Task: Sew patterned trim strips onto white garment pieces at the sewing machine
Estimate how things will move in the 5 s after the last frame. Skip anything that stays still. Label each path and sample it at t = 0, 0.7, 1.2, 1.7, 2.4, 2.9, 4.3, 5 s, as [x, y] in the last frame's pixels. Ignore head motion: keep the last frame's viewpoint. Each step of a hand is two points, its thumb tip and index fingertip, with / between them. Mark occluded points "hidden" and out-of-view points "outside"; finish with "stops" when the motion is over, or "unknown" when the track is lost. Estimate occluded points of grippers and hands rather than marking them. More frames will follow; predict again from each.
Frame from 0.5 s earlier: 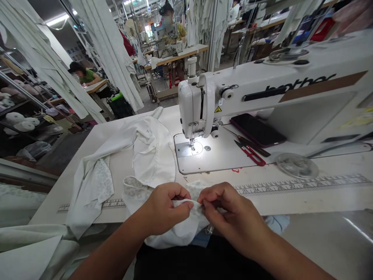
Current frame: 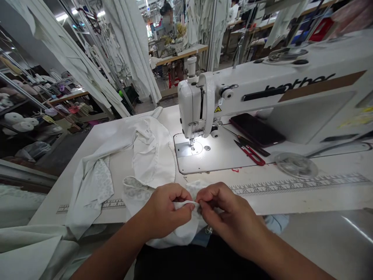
right hand: [204, 203]/[204, 202] [204, 203]/[204, 202] [203, 203]/[203, 197] [203, 204]/[204, 197] [204, 204]/[205, 200] [207, 199]/[205, 191] [213, 197]/[211, 205] [211, 197]/[208, 205]

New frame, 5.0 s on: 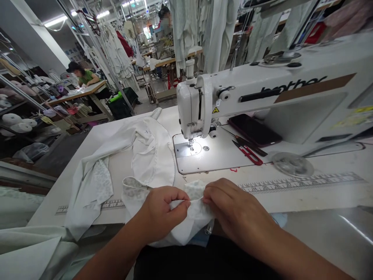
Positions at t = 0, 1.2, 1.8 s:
white garment piece with patterned trim: [184, 226] [180, 215] [184, 221]
left hand: [186, 203]/[190, 207] [176, 191]/[178, 193] [179, 196]/[184, 206]
right hand: [210, 196]/[207, 205] [198, 195]/[191, 198] [208, 207]/[198, 203]

